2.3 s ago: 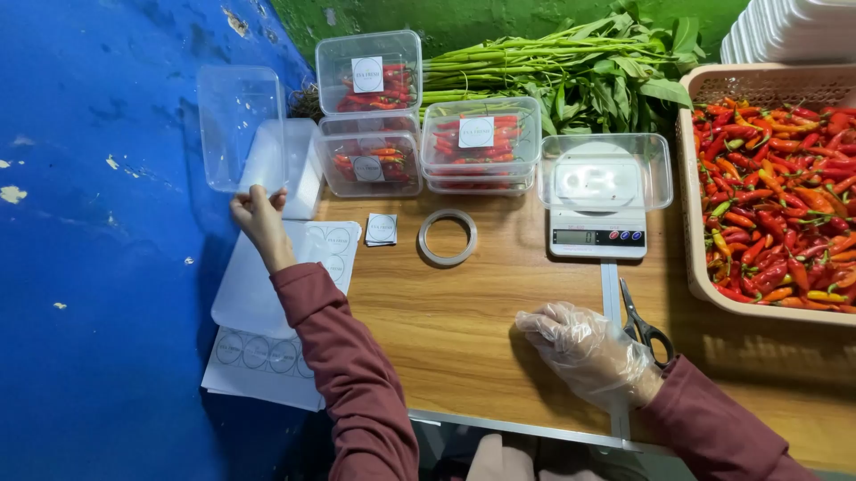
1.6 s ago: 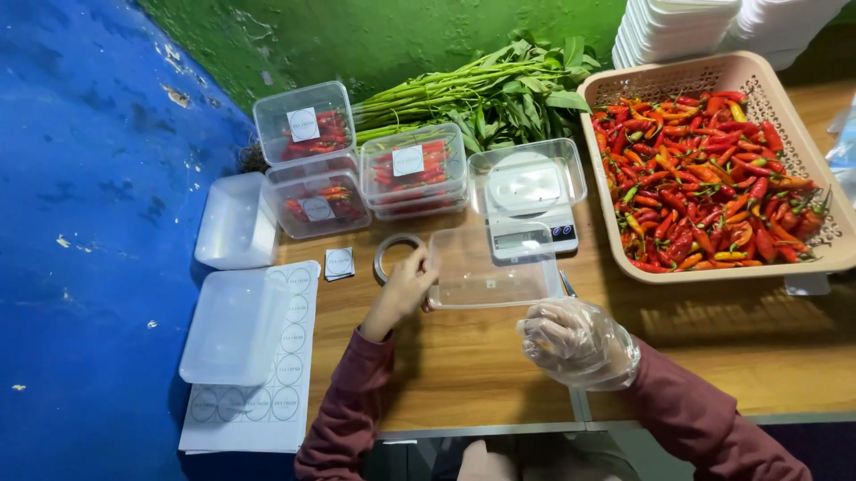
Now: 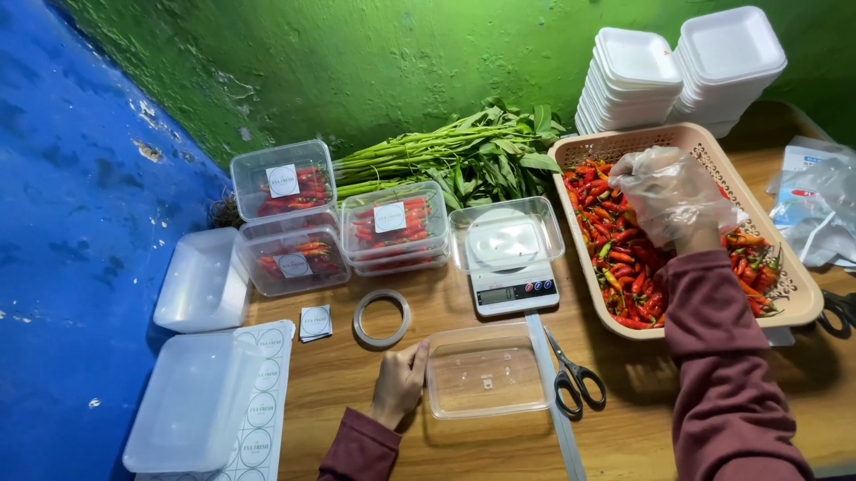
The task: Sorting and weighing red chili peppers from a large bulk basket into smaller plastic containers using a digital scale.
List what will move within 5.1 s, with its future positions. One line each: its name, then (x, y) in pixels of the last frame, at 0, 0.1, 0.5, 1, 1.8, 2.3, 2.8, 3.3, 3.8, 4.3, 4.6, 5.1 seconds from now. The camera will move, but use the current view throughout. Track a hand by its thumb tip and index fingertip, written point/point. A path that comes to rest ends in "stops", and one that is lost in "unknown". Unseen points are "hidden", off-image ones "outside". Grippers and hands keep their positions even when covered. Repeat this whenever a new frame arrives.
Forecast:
black-handled scissors: (572, 377) (572, 377) (572, 377) (572, 377) (572, 377) (572, 377) (572, 377) (575, 378) (609, 473) outside (348, 410) (357, 381)
small red chili pepper: hidden hidden (559, 202) (520, 245) hidden hidden hidden hidden hidden hidden hidden hidden
left hand: (426, 344)/(419, 377) (425, 344)/(420, 376) (424, 343)/(426, 374) (425, 341)/(431, 371) (428, 342)/(433, 358) (432, 342)/(439, 341) (443, 363)/(437, 345) (654, 464)/(619, 402) outside outside (349, 414)/(351, 412) (364, 413)/(362, 404)
right hand: (643, 163)/(628, 161) (616, 179)/(615, 177) (583, 193)/(579, 189) (539, 240)/(540, 235) (595, 163)/(598, 160) (678, 151)/(665, 157) (676, 159)/(665, 161) (675, 163)/(664, 162) (672, 167)/(658, 167) (666, 170)/(654, 168) (666, 173)/(652, 169) (663, 175)/(649, 175)

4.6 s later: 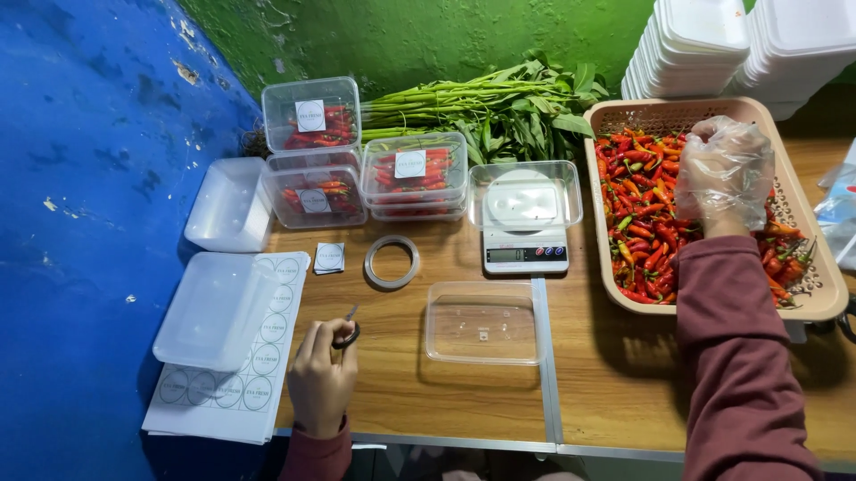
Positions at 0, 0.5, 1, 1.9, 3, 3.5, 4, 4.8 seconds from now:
clear empty plastic container: (483, 322) (483, 322) (483, 322) (494, 320) (530, 322) stops
black-handled scissors: (348, 330) (361, 311) (356, 285) stops
left hand: (348, 333)/(349, 331) (364, 339)/(363, 330) (371, 310)/(365, 297) (490, 299)/(489, 281) (550, 289)/(558, 277) (589, 176)/(592, 171) (547, 128)/(554, 129) (579, 140)/(585, 131)
right hand: (706, 142)/(691, 136) (702, 144)/(687, 143) (701, 142)/(688, 143) (698, 139)/(685, 142) (694, 134)/(683, 137) (714, 128)/(695, 119) (710, 121)/(700, 111) (626, 111)/(644, 70)

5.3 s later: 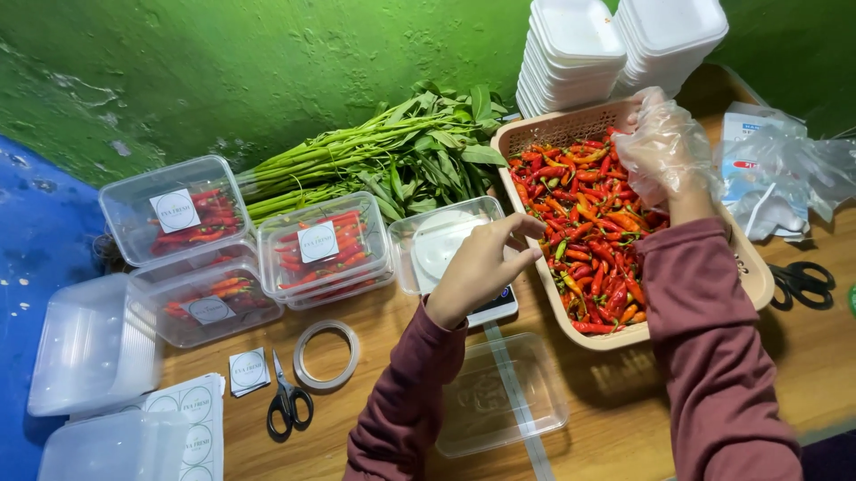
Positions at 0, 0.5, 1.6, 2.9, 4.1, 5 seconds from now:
orange chili pepper: hidden hidden (536, 188) (511, 201) (503, 160) hidden
left hand: (540, 249)/(546, 234) (542, 276)/(532, 244) (519, 207)/(518, 201) (509, 210)/(506, 210) (487, 185)/(491, 183) (567, 269)/(565, 265)
right hand: (609, 136)/(631, 107) (573, 206)/(586, 191) (549, 184)/(546, 170) (517, 209)/(506, 197) (541, 155)/(536, 156) (592, 204)/(574, 203)

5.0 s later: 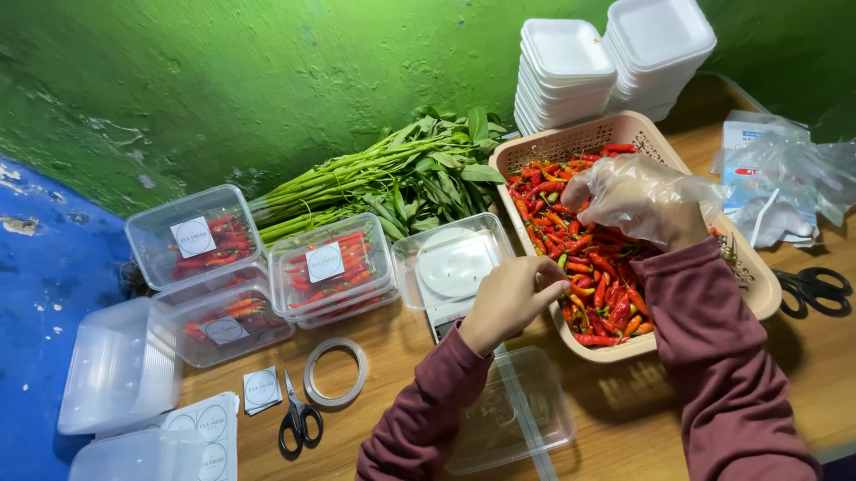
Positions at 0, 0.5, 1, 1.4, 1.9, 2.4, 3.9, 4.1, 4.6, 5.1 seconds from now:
slender red chili pepper: hidden hidden hidden (520, 209) (514, 224) (515, 219) (528, 190) (525, 181) (522, 186) (514, 173)
left hand: (564, 283)/(563, 279) (536, 243)/(524, 260) (500, 236)/(503, 225) (522, 225)/(509, 206) (491, 217)/(492, 214) (495, 212)/(484, 207) (501, 216)/(500, 210) (503, 217)/(501, 212) (507, 219)/(505, 214) (489, 206)/(484, 202)
right hand: (586, 219)/(569, 218) (585, 229)/(575, 230) (560, 188)/(544, 180) (536, 207)/(527, 197) (540, 224)/(532, 216) (514, 221)/(496, 203) (511, 205)/(509, 167) (512, 195)/(507, 160) (526, 166)/(517, 155) (535, 157)/(533, 155)

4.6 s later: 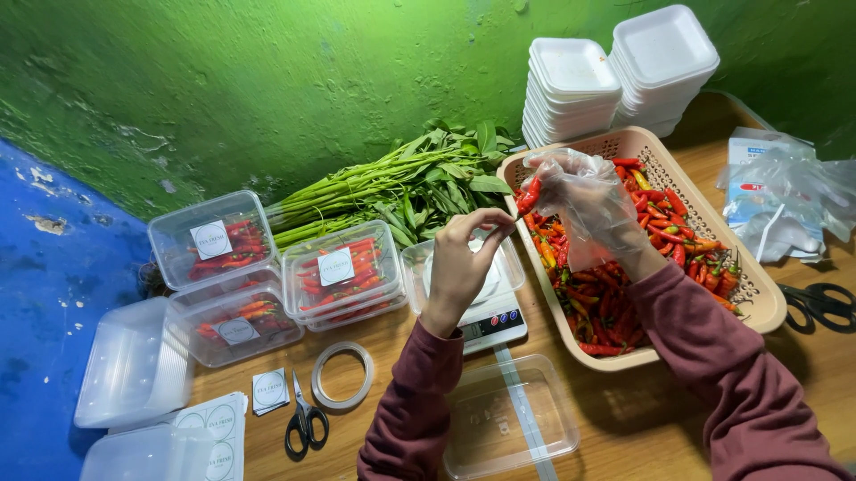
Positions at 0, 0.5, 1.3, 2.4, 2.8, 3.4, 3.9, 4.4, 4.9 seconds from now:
slender red chili pepper: (530, 194) (522, 182) (516, 185) (472, 273) (464, 284) stops
red chili pepper with stem: hidden hidden hidden hidden hidden hidden hidden (565, 177) (537, 208)
left hand: (515, 226)/(514, 222) (498, 213)/(493, 210) (490, 213)/(487, 209) (468, 249)/(468, 247) (464, 222)/(462, 219) (444, 213)/(450, 209) (449, 235)/(452, 186) (472, 228)/(468, 200) (509, 232)/(510, 223)
right hand: (534, 176)/(526, 165) (543, 168)/(541, 165) (543, 169)/(542, 171) (610, 176)/(600, 157) (581, 196)/(582, 189) (565, 216)/(584, 186) (570, 191)/(584, 163) (574, 165)/(563, 153) (540, 194)/(530, 194)

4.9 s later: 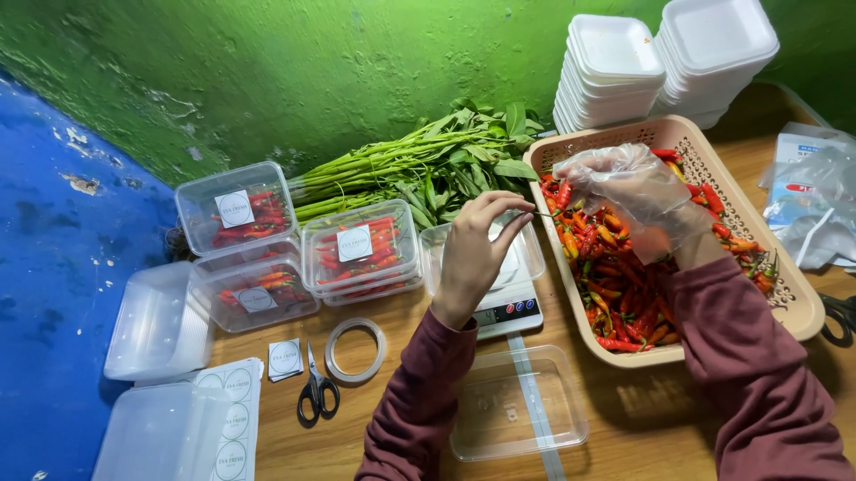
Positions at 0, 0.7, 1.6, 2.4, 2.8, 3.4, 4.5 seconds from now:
red chili pepper with stem: (563, 194) (558, 175) (530, 188) (524, 198) (513, 194) (479, 233) (471, 240)
left hand: (532, 216)/(534, 208) (530, 220)/(526, 218) (491, 194)/(490, 197) (497, 202)/(494, 207) (477, 198)/(475, 204) (466, 230)/(467, 237) (477, 216)/(478, 229)
right hand: (568, 180)/(557, 179) (552, 195)/(539, 161) (543, 188)/(531, 198) (525, 208)/(536, 213) (534, 204)/(529, 200) (563, 164)/(542, 167) (624, 210)/(623, 197)

